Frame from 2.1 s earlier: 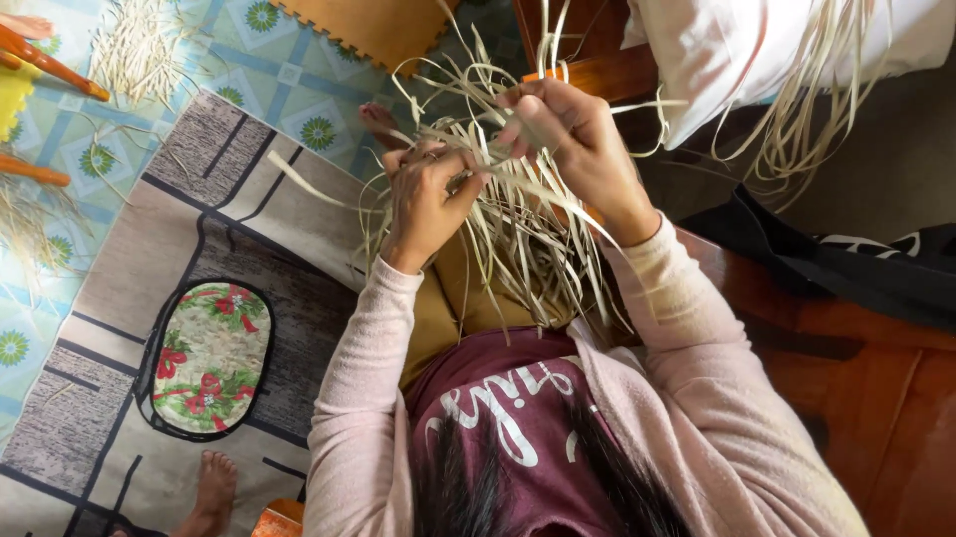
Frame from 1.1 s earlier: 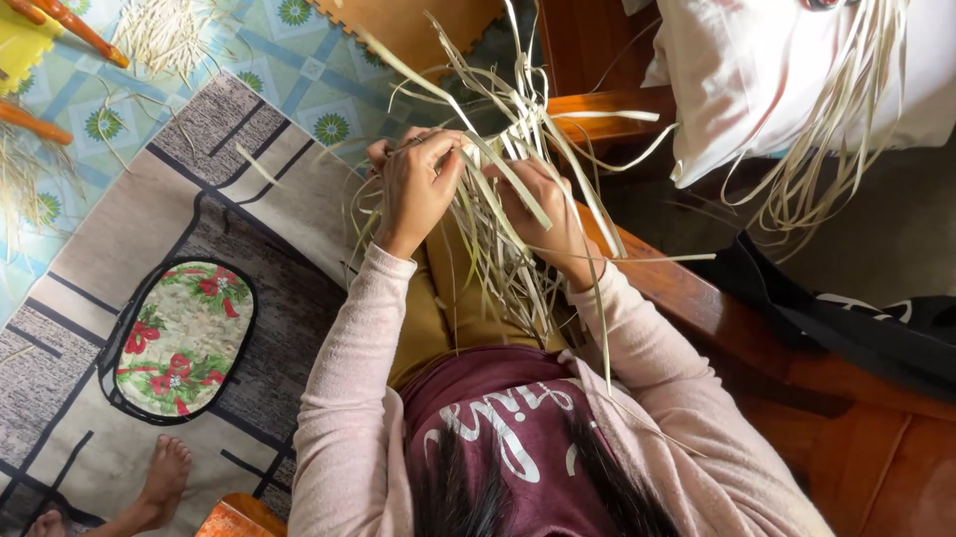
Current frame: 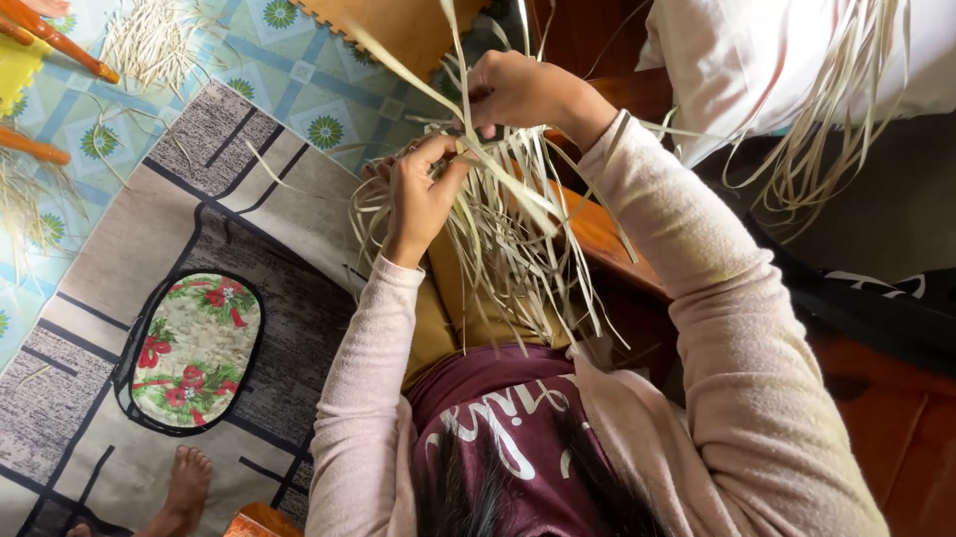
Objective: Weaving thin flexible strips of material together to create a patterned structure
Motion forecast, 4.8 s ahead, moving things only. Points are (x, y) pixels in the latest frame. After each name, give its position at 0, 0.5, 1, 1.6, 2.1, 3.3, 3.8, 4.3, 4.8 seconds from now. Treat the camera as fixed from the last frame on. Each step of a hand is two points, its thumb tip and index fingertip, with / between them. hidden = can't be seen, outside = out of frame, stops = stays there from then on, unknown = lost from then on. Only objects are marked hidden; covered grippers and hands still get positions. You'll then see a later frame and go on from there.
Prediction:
woven panel of pale leaf strips with loose ends: (493, 176) (493, 174) (475, 159) (495, 180) (497, 189) (496, 176) (501, 183) (493, 169) (459, 180)
left hand: (474, 153)/(479, 156) (460, 152)/(456, 150) (433, 145)/(429, 165) (458, 164)/(461, 158) (477, 170)/(470, 176) (452, 152)/(465, 147) (445, 175)/(466, 174) (470, 135)/(481, 141) (450, 107)/(457, 115)
right hand: (473, 120)/(471, 135) (457, 127)/(489, 131) (452, 176)/(458, 178) (485, 159)/(482, 168) (474, 89)/(467, 122) (475, 160)/(494, 169) (474, 148)/(483, 151) (479, 168)/(517, 102) (452, 198)/(421, 179)

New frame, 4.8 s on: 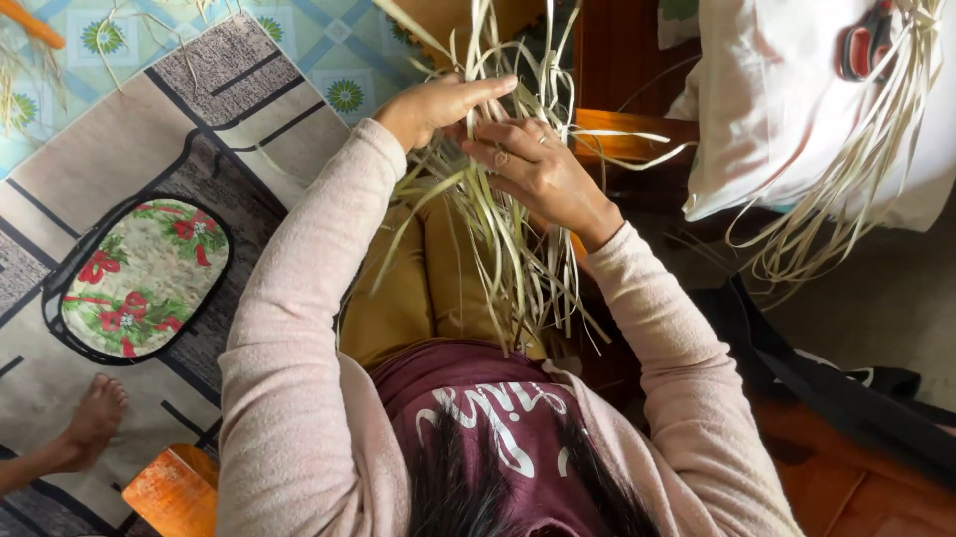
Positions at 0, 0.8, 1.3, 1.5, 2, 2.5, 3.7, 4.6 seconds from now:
woven panel of pale leaf strips with loose ends: (500, 157) (558, 184) (542, 184) (540, 180) (536, 177) (534, 178) (555, 178) (553, 177)
left hand: (516, 81)/(511, 96) (533, 154)/(535, 157) (498, 149)/(501, 147) (478, 146)/(494, 143) (502, 149)/(498, 167) (490, 151)/(492, 148) (503, 154)/(511, 154) (514, 159)/(518, 162)
right hand: (487, 172)/(468, 142) (572, 155)/(560, 147) (539, 153)/(529, 147) (537, 145)/(528, 146) (527, 167)/(531, 136) (519, 179)/(526, 172) (496, 190)/(495, 187) (514, 185)/(517, 181)

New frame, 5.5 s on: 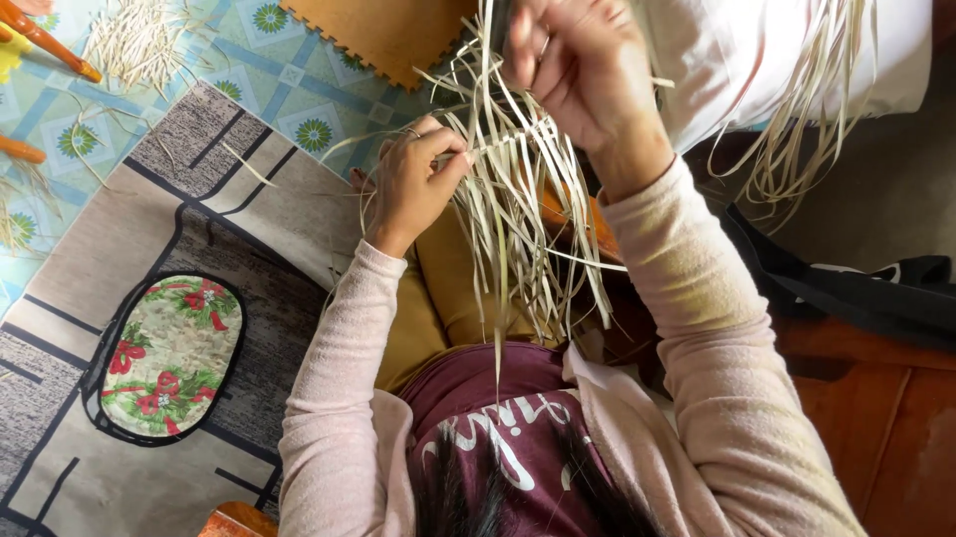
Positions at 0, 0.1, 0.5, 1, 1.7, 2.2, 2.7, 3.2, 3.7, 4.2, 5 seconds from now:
woven panel of pale leaf strips with loose ends: (514, 164) (511, 163) (503, 165) (492, 166) (491, 164) (468, 155) (485, 130) (500, 137) (521, 141) (516, 145) (514, 123)
left hand: (463, 153)/(457, 167) (464, 150)/(456, 161) (448, 152)/(446, 164) (429, 167)/(444, 162) (445, 150)/(444, 150) (427, 132)/(395, 140) (428, 110)/(434, 98) (465, 141)/(433, 123) (478, 126)/(458, 149) (473, 132)/(461, 152) (471, 108)/(474, 104)
right hand: outside/(520, 31) (511, 18)/(503, 50) (454, 202)/(450, 196) (480, 164)/(468, 143) (471, 169)/(458, 128) (401, 114)/(412, 99) unknown

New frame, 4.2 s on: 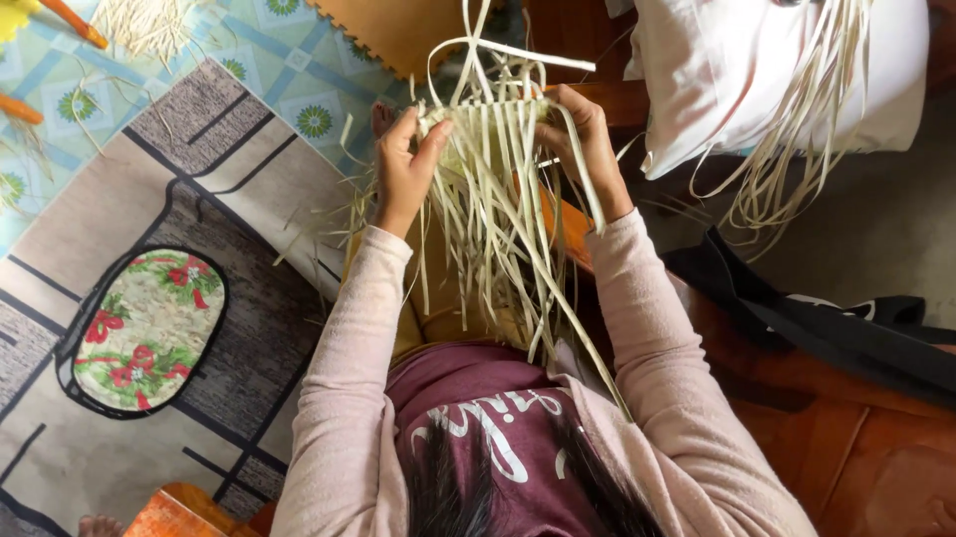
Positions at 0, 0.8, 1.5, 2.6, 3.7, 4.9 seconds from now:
woven panel of pale leaf strips with loose ends: (487, 142) (488, 119) (494, 120) (484, 121) (494, 119) (490, 133)
left hand: (446, 124)/(432, 144) (446, 101)/(450, 98) (460, 97)/(461, 103) (401, 69)/(412, 60) (448, 97)/(441, 96) (426, 102)/(427, 122)
right hand: (523, 123)/(546, 127) (523, 86)/(528, 102) (503, 96)/(520, 109) (520, 107)/(554, 119) (517, 110)/(543, 121) (503, 129)/(504, 121)

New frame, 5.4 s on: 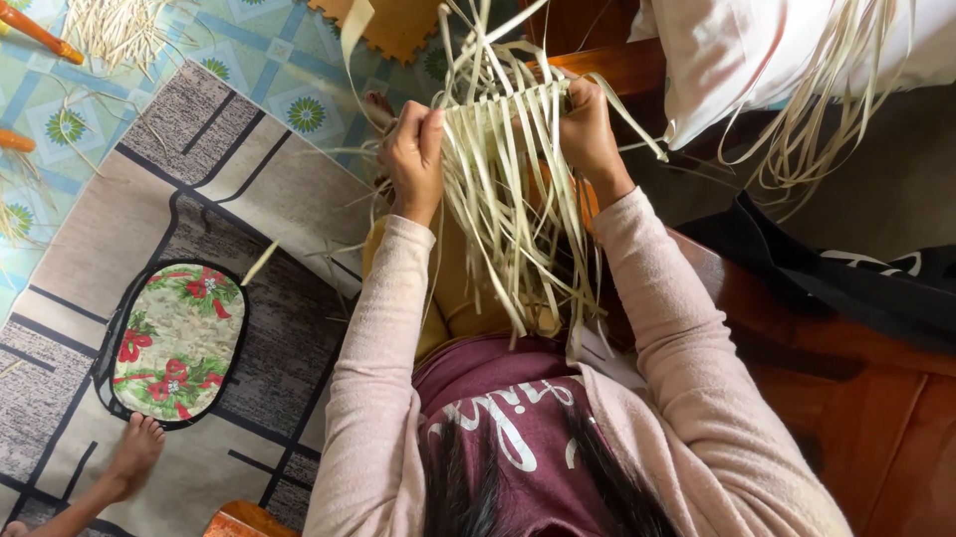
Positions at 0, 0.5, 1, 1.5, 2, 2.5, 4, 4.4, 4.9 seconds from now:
long single pale leaf strip: hidden hidden hidden (474, 233) (500, 155) (449, 303) (425, 284) (462, 263) (167, 145)
left hand: (434, 114)/(431, 135) (428, 117)/(435, 128) (396, 134)/(390, 97) (369, 265)/(383, 140) (400, 214)/(390, 186) (393, 291)/(408, 286) (287, 357)/(298, 357) (346, 353)/(355, 354) (32, 399)/(36, 380)
right hand: (507, 121)/(517, 107) (567, 128)/(571, 67) (622, 93)/(637, 68) (444, 279)/(449, 258) (484, 178)/(470, 185) (490, 176)/(482, 215) (592, 157)/(582, 173) (640, 122)/(620, 129) (623, 120)/(624, 47)

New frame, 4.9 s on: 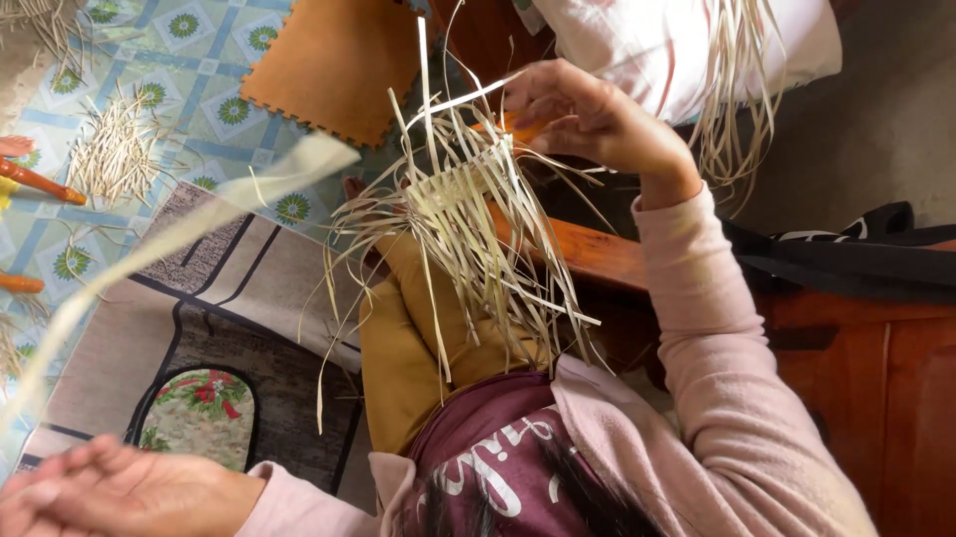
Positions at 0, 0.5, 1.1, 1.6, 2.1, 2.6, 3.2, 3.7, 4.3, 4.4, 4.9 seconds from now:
woven panel of pale leaf strips with loose ends: (463, 203) (463, 203) (463, 203) (463, 203) (482, 185) (467, 193) (464, 203) stops
long single pale leaf strip: (157, 246) (256, 204) (500, 144) (504, 143) (479, 145) (461, 164) (462, 171) (458, 174) (461, 177) stops
left hand: (51, 484)/(54, 470) (324, 227)/(326, 222) (469, 158)/(480, 152) (478, 164)/(473, 157) (481, 155)/(472, 144) (435, 156)/(435, 152) (454, 184)/(426, 183) (440, 182)/(430, 192) (440, 189)/(436, 190) (436, 195)/(438, 186) (451, 185)/(449, 191)
right hand: (531, 154)/(513, 98) (543, 111)/(536, 114) (516, 157)/(522, 150) (533, 118)/(526, 111) (480, 159)/(480, 153) (478, 151)/(481, 153) (474, 157)/(479, 163) stops

